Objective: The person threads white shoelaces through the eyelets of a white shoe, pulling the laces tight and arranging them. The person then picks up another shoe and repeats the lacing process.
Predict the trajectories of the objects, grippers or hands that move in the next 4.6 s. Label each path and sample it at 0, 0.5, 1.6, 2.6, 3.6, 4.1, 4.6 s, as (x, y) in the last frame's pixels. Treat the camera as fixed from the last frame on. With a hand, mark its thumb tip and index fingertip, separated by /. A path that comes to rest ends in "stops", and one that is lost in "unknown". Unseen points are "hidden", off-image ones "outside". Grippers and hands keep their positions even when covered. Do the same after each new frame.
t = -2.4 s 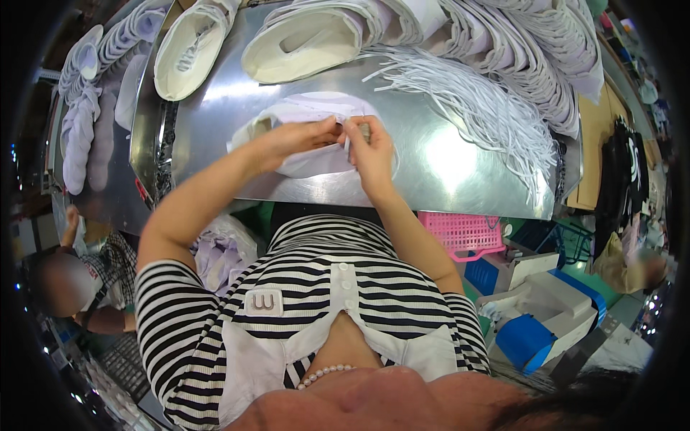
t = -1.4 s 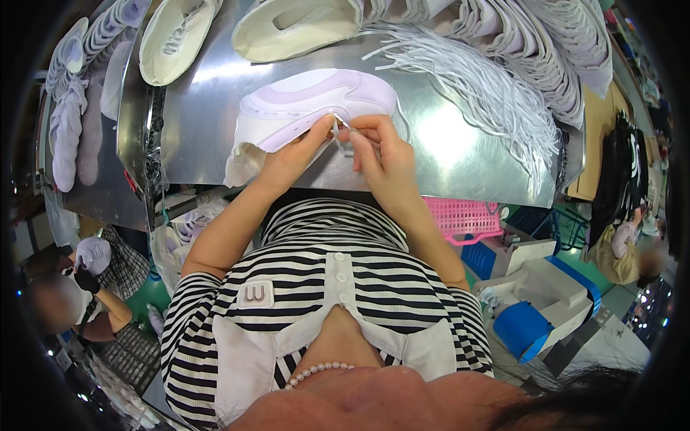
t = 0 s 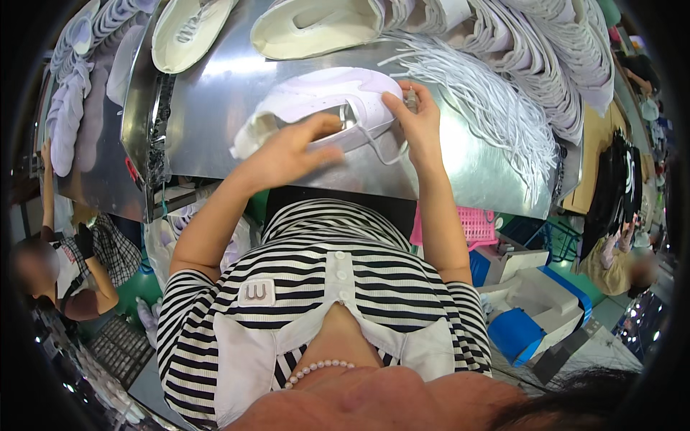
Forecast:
white and lilac shoe upper: (323, 108) (324, 84) (346, 129) (353, 124) (331, 116) (338, 122) (360, 126)
white shoelace: (364, 135) (356, 96) (371, 150) (374, 140) (353, 160) (352, 156) (255, 102)
small metal lacing hook: (410, 100) (372, 132) (378, 112) (373, 136) (409, 121) (409, 127) (440, 131)
left hand: (336, 139)/(333, 123) (323, 118)/(325, 101) (360, 124)/(352, 118) (360, 132)/(357, 124) (348, 139)/(342, 140) (345, 123)/(344, 123) (139, 95)/(137, 95)
right hand: (383, 96)/(397, 84) (353, 134)/(360, 130) (367, 113)/(370, 106) (377, 142)/(383, 136) (381, 122)/(404, 109) (380, 130)/(397, 119) (415, 132)/(426, 123)

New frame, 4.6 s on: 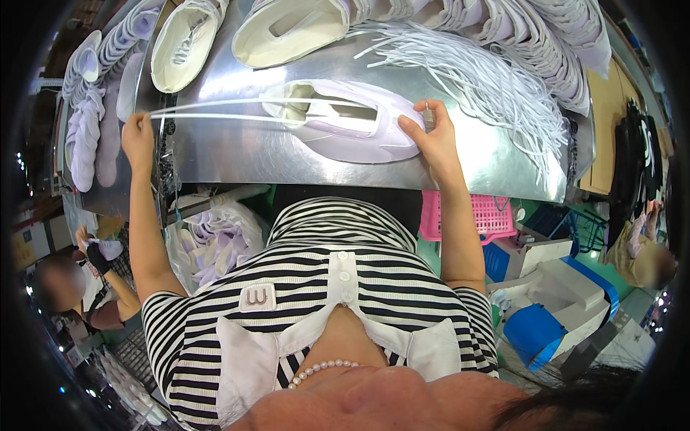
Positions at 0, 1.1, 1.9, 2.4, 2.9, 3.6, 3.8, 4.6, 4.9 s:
white and lilac shoe upper: (345, 121) (327, 125) (335, 112) (349, 113) (328, 124) (325, 124) (326, 122) (331, 120) (328, 125)
white shoelace: (253, 110) (352, 124) (355, 133) (375, 136) (364, 126) (351, 119) (351, 119) (350, 118) (351, 125)
small metal lacing hook: (428, 115) (380, 107) (368, 116) hidden hidden (378, 86) (361, 136) (347, 134) (368, 134)
left hand: (145, 114)/(144, 114) (325, 103)/(319, 120) (344, 113)/(342, 101) (362, 114)/(354, 116) (352, 109)/(354, 108) (332, 142)/(328, 133) (332, 139)/(325, 122) (336, 146)/(337, 138) (326, 154)/(325, 146)
right hand: (400, 120)/(414, 109) (358, 112)/(367, 100) (365, 121)/(372, 116) (380, 115)/(378, 96) (372, 92)/(370, 83) (373, 97)/(378, 86) (355, 146)/(361, 131) (342, 139)/(354, 129) (363, 150)/(367, 138)

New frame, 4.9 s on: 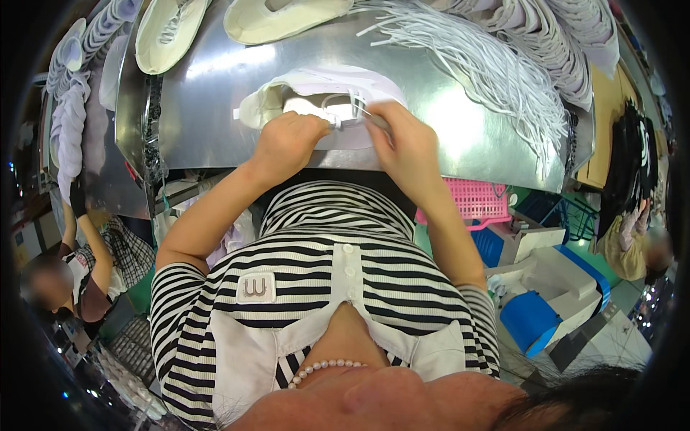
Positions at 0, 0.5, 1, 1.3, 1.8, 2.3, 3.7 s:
white and lilac shoe upper: (327, 106) (325, 113) (335, 125) (323, 122) (314, 119) (317, 118) (340, 92)
white shoelace: (354, 106) (334, 135) (354, 125) (348, 120) (333, 116) (334, 124) (366, 91)
small metal lacing hook: (372, 116) (340, 119) (400, 73) (366, 85) (350, 94) (340, 114) (439, 106)
left hand: (324, 136)/(324, 128) (319, 144)/(326, 141) (329, 155)/(324, 147) (331, 152)/(329, 112) (328, 112)/(320, 95) (328, 119)/(322, 100) (356, 115)/(351, 98)
right hand: (365, 133)/(370, 120) (337, 133)/(336, 118) (372, 75)/(378, 61) (349, 90)/(349, 78) (332, 98)/(334, 87) (347, 117)/(354, 113) (418, 105)/(418, 96)

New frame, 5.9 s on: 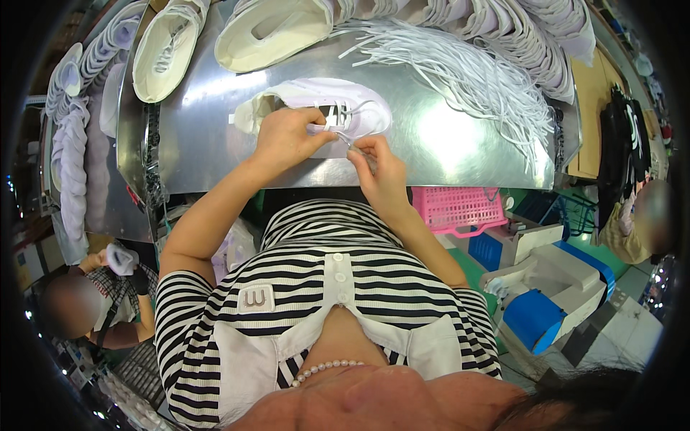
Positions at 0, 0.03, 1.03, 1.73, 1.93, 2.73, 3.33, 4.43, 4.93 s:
white and lilac shoe upper: (318, 114) (319, 114) (322, 128) (323, 130) (329, 134) (312, 135) (316, 135) (317, 131) (320, 129)
white shoelace: (341, 115) (341, 115) (346, 135) (333, 146) (348, 142) (333, 135) (337, 141) (334, 135) (329, 131)
small metal lacing hook: (356, 149) (356, 150) (353, 135) (340, 128) (564, 62) (356, 100) (353, 116) (357, 121) (335, 140)
left hand: (333, 137)/(319, 128) (333, 137)/(319, 128) (326, 153)/(323, 144) (325, 159)/(328, 150) (328, 163)/(332, 153) (324, 123)/(310, 103) (332, 133)/(310, 106) (320, 129)/(304, 93) (325, 131)/(324, 101)
right hand: (351, 154)/(359, 148) (351, 154)/(360, 148) (348, 159)/(356, 144) (340, 129)/(338, 117) (479, 40)/(480, 30) (338, 115)/(337, 112) (344, 124)/(345, 114) (351, 121)/(355, 109) (339, 134)/(329, 125)

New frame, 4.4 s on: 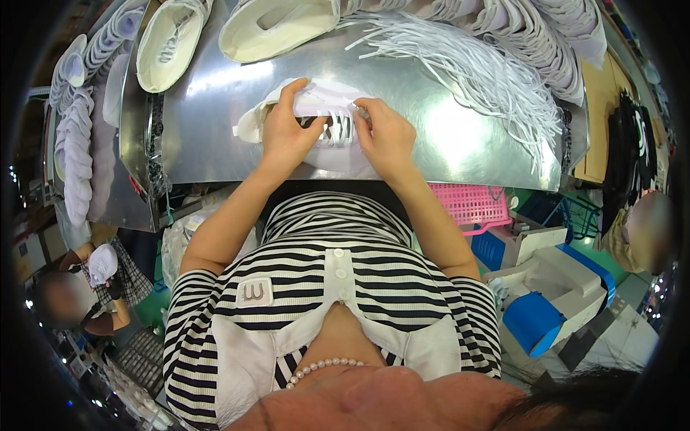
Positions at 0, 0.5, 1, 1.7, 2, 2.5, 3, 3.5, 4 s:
white and lilac shoe upper: (321, 123) (324, 121) (324, 113) (317, 122) (320, 124) (318, 122) (320, 125) (325, 126) (324, 139)
small metal lacing hook: (362, 114) (340, 133) (367, 157) (355, 130) (355, 136) (354, 133) (346, 151) (352, 150) (386, 107)
left hand: (324, 121)/(309, 84) (330, 123)/(330, 93) (321, 109)/(320, 86) (319, 149)/(312, 135) (324, 146)/(316, 134) (323, 147)/(318, 134) (320, 145)/(318, 129) (325, 154)/(330, 136) (278, 176)/(272, 159)
right hand: (356, 114)/(361, 102) (343, 126)/(334, 118) (349, 157)/(347, 144) (335, 128)/(338, 128) (336, 134)/(339, 131) (330, 134)/(337, 133) (343, 155)/(351, 153) (357, 153)/(359, 148) (378, 110)/(378, 101)

